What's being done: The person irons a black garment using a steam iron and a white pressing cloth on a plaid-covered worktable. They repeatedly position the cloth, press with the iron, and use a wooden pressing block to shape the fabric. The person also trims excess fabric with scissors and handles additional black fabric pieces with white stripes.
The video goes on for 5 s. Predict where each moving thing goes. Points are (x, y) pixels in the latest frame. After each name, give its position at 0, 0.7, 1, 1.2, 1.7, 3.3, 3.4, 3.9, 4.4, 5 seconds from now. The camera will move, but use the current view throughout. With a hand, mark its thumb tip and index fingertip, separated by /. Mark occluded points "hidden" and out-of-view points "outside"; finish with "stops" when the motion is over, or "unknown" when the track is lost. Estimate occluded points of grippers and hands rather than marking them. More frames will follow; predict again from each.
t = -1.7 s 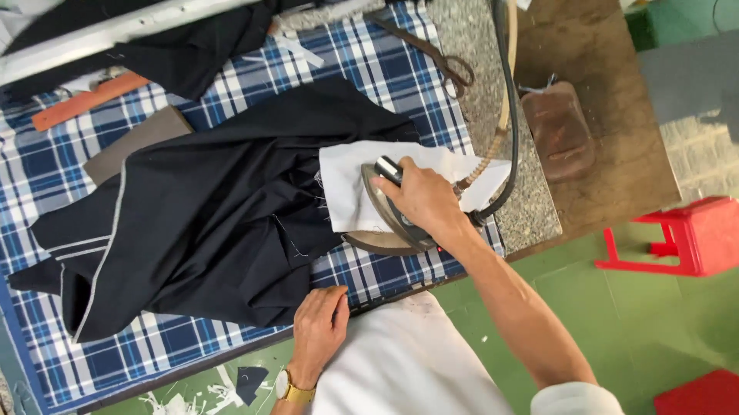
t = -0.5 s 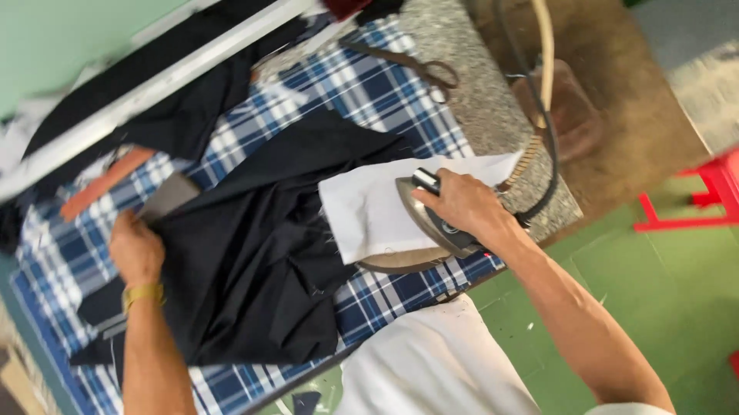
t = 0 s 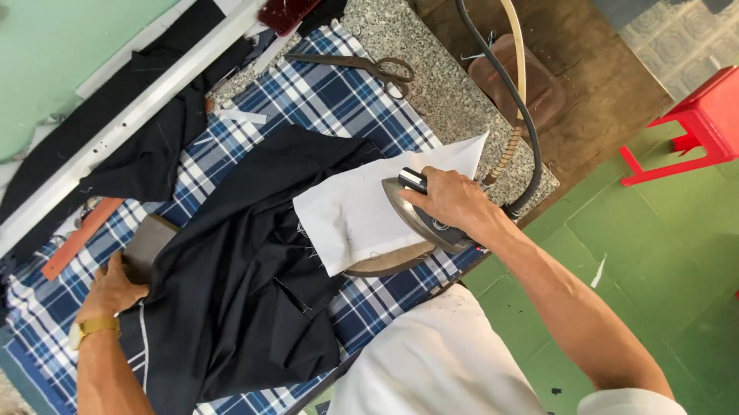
steam iron: (427, 213) (445, 215) (477, 212) (515, 198) (563, 80) (540, 71) stops
wooden pressing block: (147, 247) (272, 227) (405, 205) (405, 205) (398, 208) (329, 195) (275, 177) (102, 257) (97, 268) (97, 268)
white pressing cloth: (372, 207) (372, 207) (372, 207) (372, 207) (372, 207) (372, 207) (372, 207) (372, 207) (380, 199) outside
left hand: (147, 291)/(119, 251) (266, 284)/(243, 228) (377, 246)/(389, 209) (380, 240)/(395, 205) (389, 240)/(397, 204) (336, 206)/(344, 188) (282, 202)/(286, 173) (119, 277)/(112, 262) (255, 327)/(240, 322) (313, 346)/(285, 349)
right hand: (402, 191)/(430, 194) (424, 197)/(442, 193) (451, 199)/(470, 197) (494, 179)/(511, 183) (539, 51)/(559, 63) (524, 227)/(513, 212) (506, 218)/(499, 205) (421, 255)/(409, 231) (400, 184)/(397, 185) (371, 110)/(375, 110)

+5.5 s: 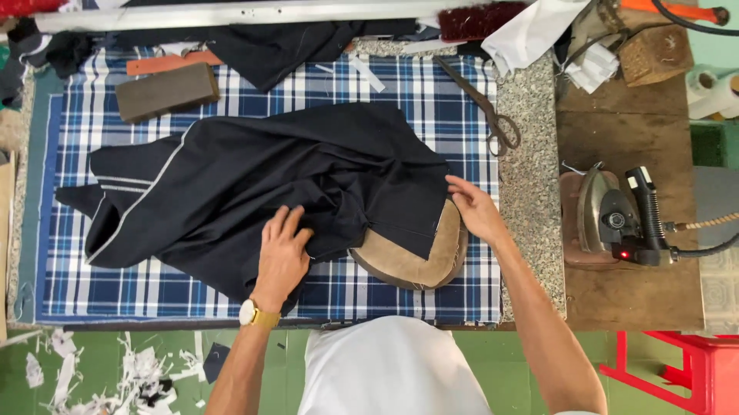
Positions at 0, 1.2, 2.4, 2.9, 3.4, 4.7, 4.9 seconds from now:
black trousers: (277, 190) (282, 204) (305, 232) (310, 228) (295, 224) (313, 229) (313, 232)
left hand: (304, 245)/(311, 234) (330, 275)/(320, 290) (262, 231)/(274, 209) (282, 224)/(289, 203) (327, 248)/(339, 228) (402, 304)/(426, 284) (383, 302)/(397, 279)
right hand: (458, 197)/(448, 176) (451, 197)/(432, 189) (521, 190)/(511, 176) (533, 215)/(522, 199) (454, 221)/(449, 189) (474, 238)/(473, 224) (477, 239)/(474, 226)

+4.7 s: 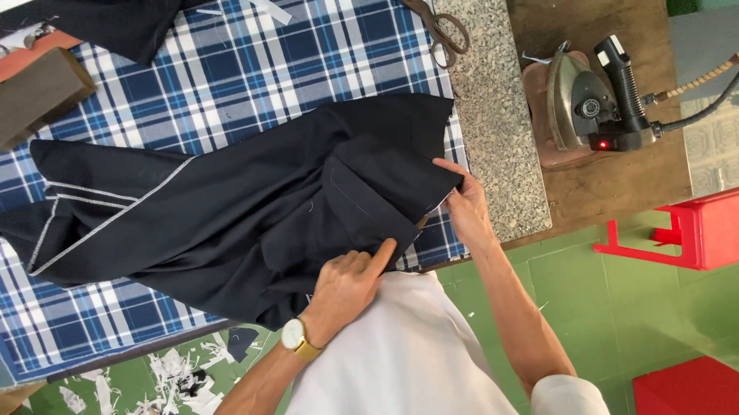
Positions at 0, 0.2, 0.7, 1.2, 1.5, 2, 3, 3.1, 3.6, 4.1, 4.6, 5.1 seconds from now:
black trousers: (260, 213) (261, 215) (253, 221) (251, 220) (244, 219) (226, 208) (203, 224) (204, 227) (205, 234) (219, 223) (247, 216) (254, 213)
large tailor's scissors: (434, 23) (434, 23) (434, 23) (434, 23) (434, 23) (420, 9) (441, 215) (433, 227) (410, 245) (430, 205) (451, 52) (453, 51)
left hand: (377, 266)/(395, 241) (356, 269)/(363, 243) (350, 270)/(350, 239) (376, 253)/(367, 224) (352, 227)/(357, 210) (306, 178)/(315, 178) (302, 195)/(319, 172) (303, 197)/(321, 175) (308, 200)/(326, 177) (320, 214)/(324, 191) (385, 284)/(368, 254) (394, 255)/(375, 242)
right hand: (438, 174)/(435, 158) (441, 174)/(436, 159) (436, 226)/(429, 215) (389, 251)/(389, 249) (401, 208)/(396, 208) (442, 46)/(435, 29) (506, 249)/(441, 232) (495, 257)/(431, 242) (474, 271)/(418, 261) (460, 242)/(433, 216) (456, 87)/(462, 58) (474, 97)/(462, 79)

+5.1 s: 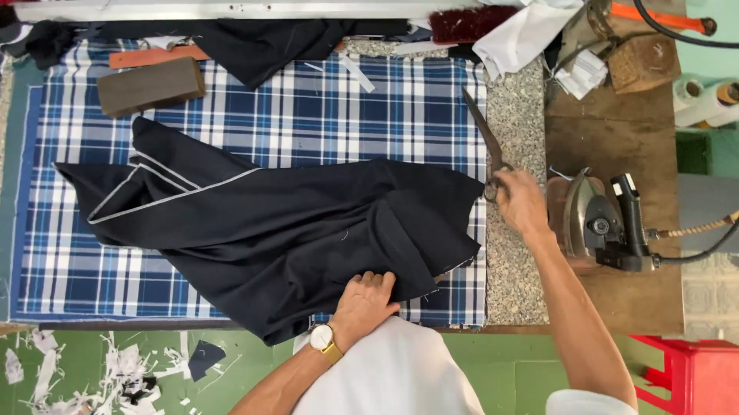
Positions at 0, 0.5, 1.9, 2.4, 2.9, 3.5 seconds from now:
black trousers: (289, 231) (301, 233) outside (482, 363) (489, 358) outside
left hand: (398, 307)/(386, 289) (363, 294)/(365, 286) outside (389, 370)/(396, 354) (455, 344)/(458, 326) outside
right hand: (503, 190)/(496, 173) (464, 262)/(464, 212) unknown

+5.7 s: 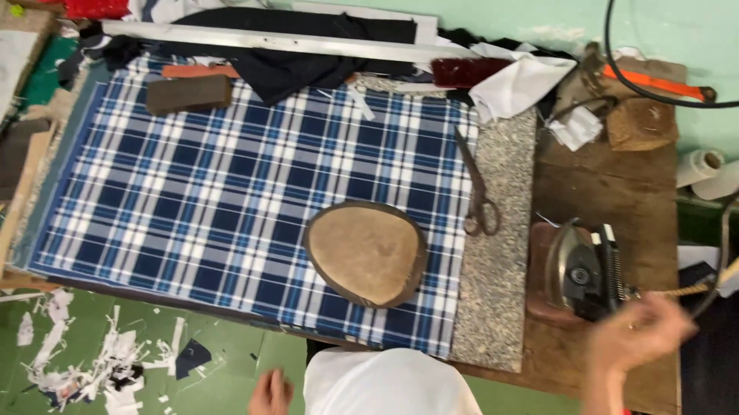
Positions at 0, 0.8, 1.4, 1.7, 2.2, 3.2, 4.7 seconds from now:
oval tan pressing ham: (365, 254) (309, 226) (125, 164) (120, 158) stops
black fabric panel with two white strips: (300, 25) (300, 25) (300, 25) (300, 25) (304, 36) (295, 175) (286, 216)
left hand: (279, 373)/(282, 375) (247, 207)/(251, 200) (55, 121)/(49, 118) (226, 46)/(235, 43) (290, 32)/(289, 28) (268, 246)/(265, 233) (151, 220)/(151, 221)
right hand: (651, 305)/(651, 295) (332, 222)/(363, 209) (359, 199)/(382, 186) (363, 196)/(380, 184) (366, 194)/(381, 181) (415, 221)/(416, 213) (408, 274)/(409, 278)

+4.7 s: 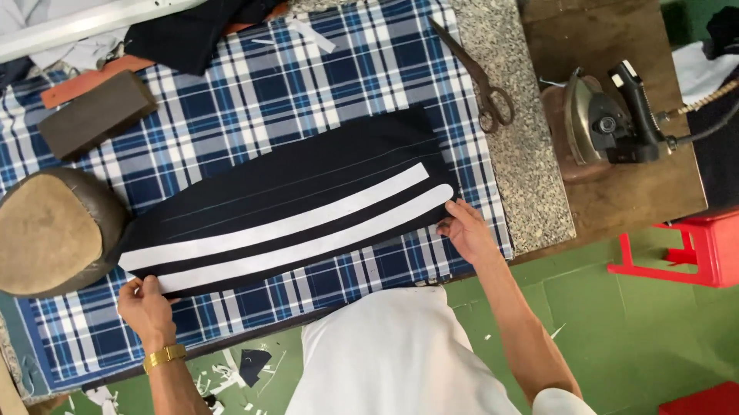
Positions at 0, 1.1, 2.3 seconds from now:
black fabric panel with two white strips: (294, 207) (318, 230) (299, 231)
left hand: (151, 282)/(151, 282) (158, 304)/(137, 303) (246, 244)/(219, 226)
right hand: (446, 205)/(450, 209) (464, 224)/(472, 222) (367, 236)/(373, 207)

